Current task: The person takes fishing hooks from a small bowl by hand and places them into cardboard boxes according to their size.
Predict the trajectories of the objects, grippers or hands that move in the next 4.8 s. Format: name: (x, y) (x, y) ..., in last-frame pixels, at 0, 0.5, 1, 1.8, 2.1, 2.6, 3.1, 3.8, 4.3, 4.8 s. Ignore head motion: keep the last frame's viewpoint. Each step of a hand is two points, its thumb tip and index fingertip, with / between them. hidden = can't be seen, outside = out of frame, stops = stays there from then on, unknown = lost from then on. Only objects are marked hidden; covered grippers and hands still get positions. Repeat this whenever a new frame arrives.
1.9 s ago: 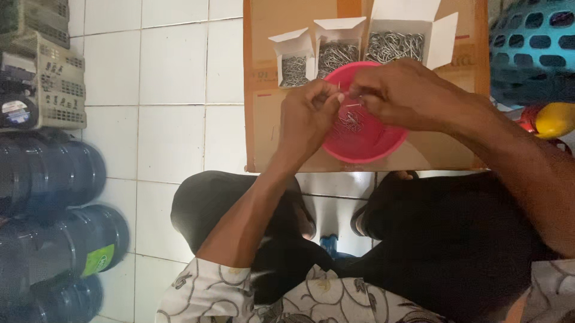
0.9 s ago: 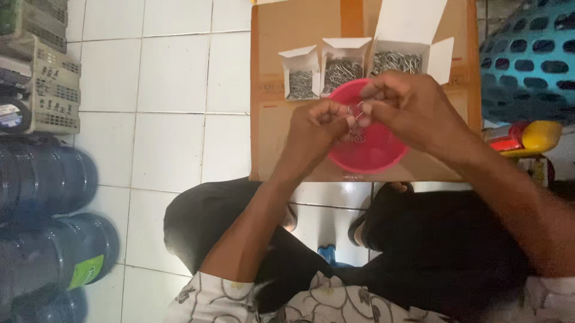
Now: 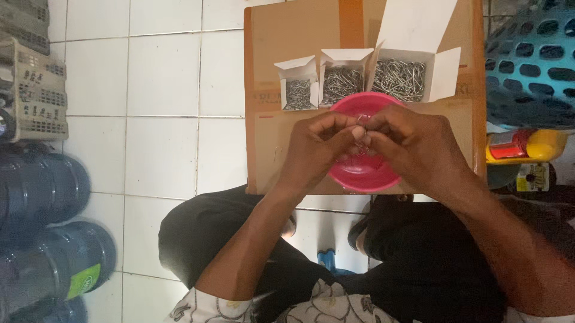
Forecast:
bunch of large silver fishing hooks: (359, 121) (353, 125) (340, 121) (351, 141) (350, 143) (328, 118) (334, 116) (340, 118) (354, 129) (342, 119)
silver fishing hook: hidden hidden hidden hidden hidden hidden hidden (355, 140) (360, 129) (352, 135)
left hand: (362, 131)/(362, 127) (358, 134)/(359, 132) (343, 126)/(344, 130) (358, 154)/(361, 157) (355, 152)/(358, 156) (330, 126)/(334, 125) (335, 126)/(337, 122) (338, 127)/(342, 126) (356, 140)/(357, 139) (347, 127)/(346, 130)
right hand: (368, 135)/(364, 128) (359, 145)/(355, 138) (371, 127)/(361, 132) (334, 93)/(338, 99) (315, 91)/(318, 94) (369, 143)/(370, 145) (354, 159)/(356, 154) (370, 137)/(375, 148) (366, 125)/(368, 138) (359, 118)/(358, 123)

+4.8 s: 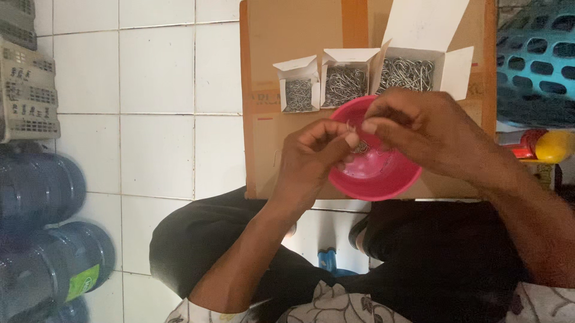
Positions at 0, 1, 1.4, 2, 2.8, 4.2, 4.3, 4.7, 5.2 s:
bunch of large silver fishing hooks: (349, 127) (339, 122) (342, 121) (290, 97) (293, 107) (350, 126) (346, 127) (343, 122) (333, 116)
tangled silver fishing hooks: hidden hidden hidden hidden hidden (360, 144) (358, 143) (360, 127) (345, 141)
left hand: (356, 136)/(354, 139) (342, 131)/(342, 130) (343, 133)/(345, 133) (292, 107)/(292, 105) (297, 119)/(296, 113) (350, 136)/(355, 134) (348, 136)/(349, 133) (344, 133)/(348, 127) (335, 125)/(335, 128)
right hand: (368, 126)/(366, 130) (352, 130)/(354, 137) (357, 137)/(354, 139) (348, 110)/(356, 119) (352, 122)/(356, 140) (374, 118)/(371, 99) (377, 121)/(370, 101) (380, 125)/(373, 117) (365, 135)/(358, 131)

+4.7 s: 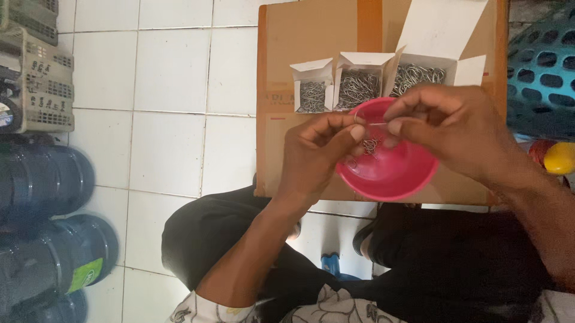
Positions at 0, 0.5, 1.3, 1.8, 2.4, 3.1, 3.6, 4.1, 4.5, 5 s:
bunch of large silver fishing hooks: (358, 120) (349, 115) (359, 120) (282, 84) (292, 90) (321, 99) (361, 121) (373, 142) (364, 127) (362, 123)
tangled silver fishing hooks: (375, 127) (359, 139) (368, 142) hidden hidden hidden hidden hidden hidden hidden
tangled silver fishing hooks: hidden hidden hidden hidden hidden hidden (384, 129) (386, 132) (377, 126) (369, 135)
left hand: (360, 130)/(363, 126) (350, 123)/(350, 126) (361, 132)/(362, 127) (286, 95)/(289, 92) (294, 101)/(299, 97) (324, 112)/(327, 104) (362, 130)/(364, 127) (372, 150)/(369, 157) (367, 135)/(365, 141) (365, 132)/(366, 133)
right hand: (393, 126)/(387, 118) (380, 134)/(372, 130) (372, 137)/(370, 136) (343, 98)/(346, 101) (367, 115)/(377, 132) (376, 137)/(379, 149) (392, 125)/(395, 147) (389, 131)/(394, 152) (396, 134)/(403, 147) (371, 139)/(364, 132)

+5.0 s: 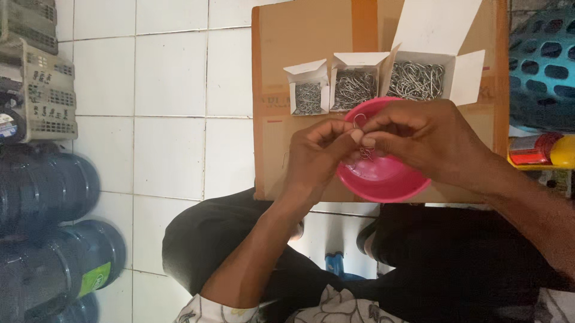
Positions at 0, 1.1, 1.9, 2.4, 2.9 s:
bunch of large silver fishing hooks: (356, 124) (351, 115) (285, 83) (257, 86) (263, 90)
left hand: (359, 134)/(361, 134) (351, 126)/(352, 120) (287, 97)/(286, 95) (261, 100)/(267, 100) (267, 105)/(274, 103)
right hand: (365, 141)/(358, 134) (368, 140)/(363, 126) (367, 119)/(370, 120) (321, 104)/(324, 109) (346, 103)/(352, 112)

